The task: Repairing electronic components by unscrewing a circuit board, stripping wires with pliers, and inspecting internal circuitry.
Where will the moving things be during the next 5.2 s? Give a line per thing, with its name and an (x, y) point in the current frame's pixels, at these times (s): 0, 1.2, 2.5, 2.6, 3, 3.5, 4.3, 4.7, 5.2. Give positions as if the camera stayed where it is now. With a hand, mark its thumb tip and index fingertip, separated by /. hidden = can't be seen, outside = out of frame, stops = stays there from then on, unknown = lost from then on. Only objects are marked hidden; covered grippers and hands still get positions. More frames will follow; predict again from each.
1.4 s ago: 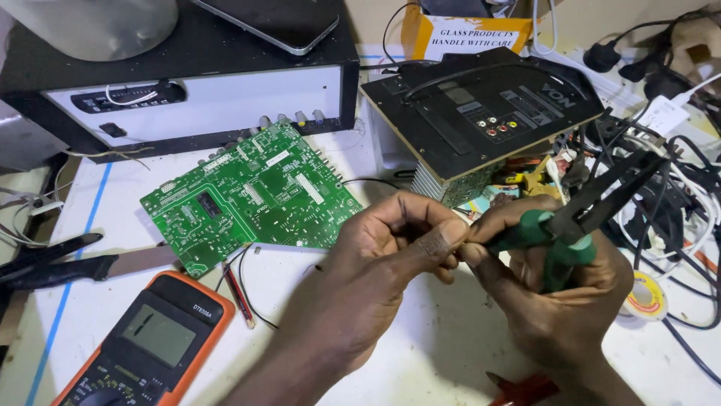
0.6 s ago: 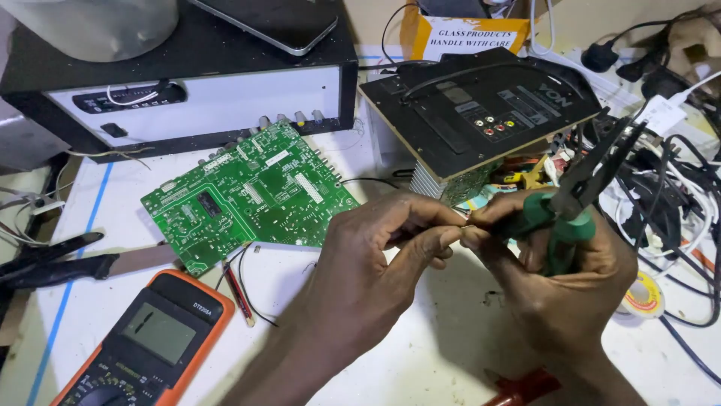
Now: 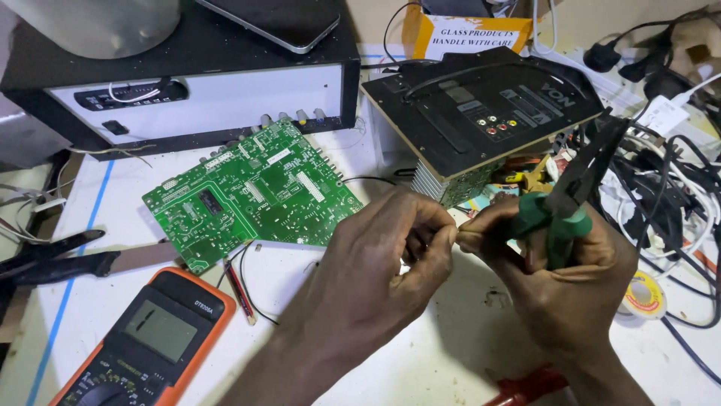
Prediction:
green-handled needle-nose pliers: (561, 205) (478, 214) (546, 199) (538, 201) (536, 207) (475, 239) (497, 208) (483, 224) (469, 216)
small dark component with wire leads: (457, 233) (455, 232) hidden hidden (408, 262) stops
left hand: (451, 237)/(452, 232) (458, 232)/(456, 219) (417, 275)/(424, 280) (411, 273)/(419, 280) (398, 232)/(402, 229) (309, 248)/(355, 201) (284, 266)/(299, 276) (305, 260)/(318, 276) (419, 203)/(401, 190)
right hand: (468, 231)/(532, 268) (493, 226)/(487, 210) (513, 195)/(540, 231) (510, 197)/(531, 225) (499, 213)/(504, 215) (464, 243)/(451, 222) (444, 256)/(463, 245) (458, 242)/(451, 260) (447, 234)/(475, 265)

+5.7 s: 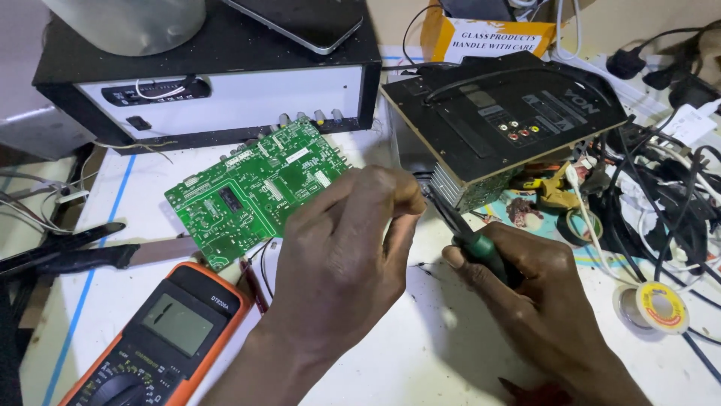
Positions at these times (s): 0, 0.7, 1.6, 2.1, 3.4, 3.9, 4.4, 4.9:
green-handled needle-nose pliers: (469, 237) (472, 245) (517, 218) (595, 199) (486, 221) (491, 232) (499, 230) (505, 233)
small dark component with wire leads: (426, 191) (434, 202) (461, 212) (482, 244) (465, 230) (470, 241) hidden hidden
left hand: (402, 199)/(408, 200) (409, 191)/(424, 182) (453, 218)/(454, 224) (472, 253)/(477, 257) (459, 230)/(461, 221) (464, 239)/(469, 228) (471, 243)/(475, 228) (478, 245)/(479, 229)
right hand: (450, 255)/(490, 286) (465, 267)/(481, 286) (484, 239)/(478, 244) (497, 248)/(570, 273) (491, 246)/(481, 223) (492, 249)/(506, 236) (500, 238)/(512, 230) (511, 235)/(527, 243)

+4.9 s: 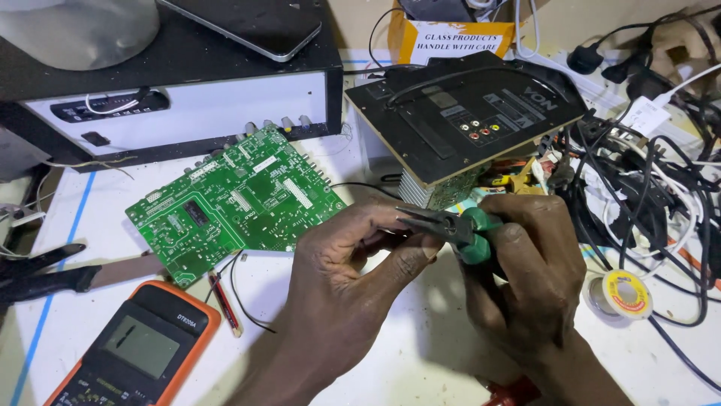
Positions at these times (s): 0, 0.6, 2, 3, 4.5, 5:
green-handled needle-nose pliers: (465, 231) (453, 239) (503, 195) (510, 184) (484, 209) (458, 222)
small dark component with wire leads: hidden hidden (425, 233) (428, 241) (391, 191) (399, 196)
left hand: (435, 245)/(436, 229) (418, 238)/(418, 246) (420, 228)/(423, 226) (422, 234)/(420, 232) (388, 204)/(392, 190) (395, 211)/(392, 193)
right hand: (470, 233)/(486, 240) (454, 250)/(478, 271) (428, 247)/(445, 231) (432, 258)/(489, 254) (464, 220)/(461, 210) (448, 231)/(469, 236)

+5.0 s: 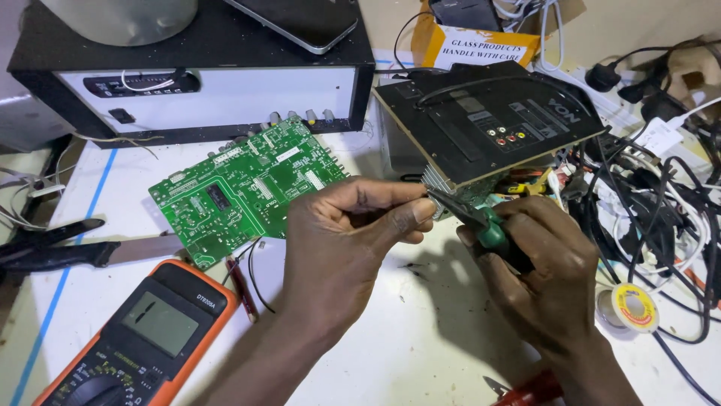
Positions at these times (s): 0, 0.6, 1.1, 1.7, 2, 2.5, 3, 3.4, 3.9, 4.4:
green-handled needle-nose pliers: (482, 224) (485, 235) (486, 228) (481, 232) (488, 232) (491, 243) (569, 205) (667, 174) (605, 187) (577, 187)
small dark component with wire leads: (428, 194) (433, 199) (441, 204) hidden hidden hidden (449, 241) hidden hidden hidden
small component with bent wire leads: (492, 305) (492, 305) (492, 305) (492, 305) (492, 305) (492, 305) (492, 305) (492, 305) (487, 276) (481, 236)
left hand: (429, 207)/(423, 190) (438, 214)/(428, 196) (441, 214)/(440, 208) (451, 238)/(452, 227) (451, 251)/(463, 232) (457, 255)/(468, 241) (446, 246)/(445, 256) (437, 266)/(424, 272) (484, 307)/(496, 300) (479, 227)/(483, 223)
right hand: (472, 232)/(492, 238) (468, 239)/(499, 249) (471, 235)/(489, 246) (478, 242)/(483, 236) (486, 236)/(495, 234) (491, 245)/(512, 250) (531, 204)/(551, 244) (617, 169)/(605, 200) (560, 190)/(556, 220) (484, 254)/(534, 244)

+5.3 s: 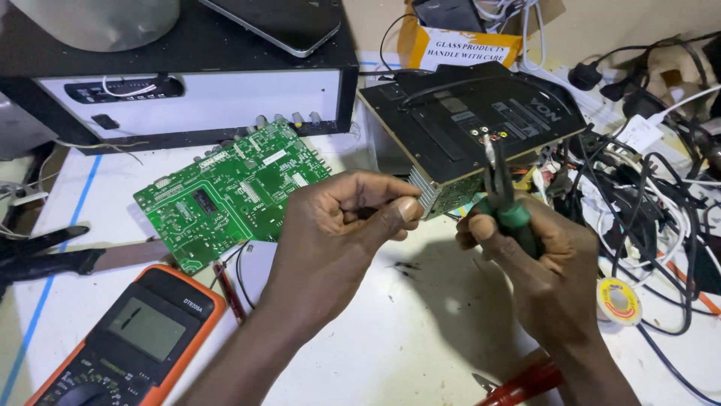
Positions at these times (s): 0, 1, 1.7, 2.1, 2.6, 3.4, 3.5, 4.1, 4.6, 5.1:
green-handled needle-nose pliers: (505, 205) (467, 226) (469, 228) (470, 231) (470, 229) (474, 232) (469, 229) (467, 225) (458, 234) (466, 247)
small component with bent wire leads: (420, 198) (413, 188) (420, 192) (416, 193) (421, 191) (425, 190) (427, 192) (438, 213) (447, 236) hidden
left hand: (418, 208)/(421, 197) (407, 203)/(409, 198) (412, 200)/(416, 199) (412, 201)/(413, 203) (416, 201)/(418, 202) (422, 203)/(419, 203) (423, 202)/(420, 201) (436, 215)/(432, 216) (439, 234)/(442, 232) (445, 241)/(426, 255)
right hand: (480, 221)/(468, 228) (449, 235)/(483, 255) (449, 236)/(480, 253) (455, 238)/(497, 261) (452, 233)/(484, 250) (452, 239)/(483, 259) (450, 240)/(466, 253) (472, 238)/(464, 214) (451, 246)/(452, 238) (461, 261)/(476, 275)

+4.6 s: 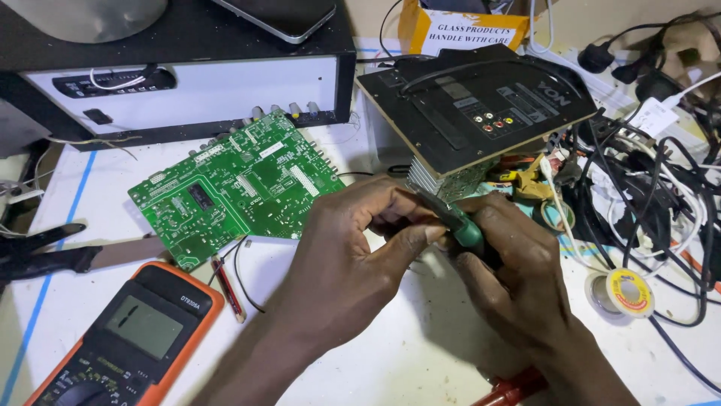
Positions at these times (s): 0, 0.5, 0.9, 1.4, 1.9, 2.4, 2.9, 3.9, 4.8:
green-handled needle-nose pliers: (460, 226) (467, 239) (467, 240) (457, 233) (465, 220) (543, 185) (520, 182) (548, 157) (512, 183)
small component with bent wire leads: (446, 229) hidden hidden hidden (443, 215) (461, 225) (451, 238) (478, 234) (455, 237)
left hand: (438, 226)/(441, 225) (444, 234)/(425, 250) (431, 243)/(420, 250) (429, 233)/(420, 241) (442, 210)/(444, 228) (461, 229)/(466, 229) (439, 247)/(440, 247) (468, 246)/(470, 242) (441, 242)/(447, 238)
right hand: (452, 238)/(453, 231) (462, 254)/(479, 269) (459, 254)/(484, 275) (444, 252)/(471, 269) (442, 243)/(451, 259) (491, 227)/(484, 211) (461, 235)/(479, 225) (482, 240)/(543, 228) (474, 235)/(480, 207)

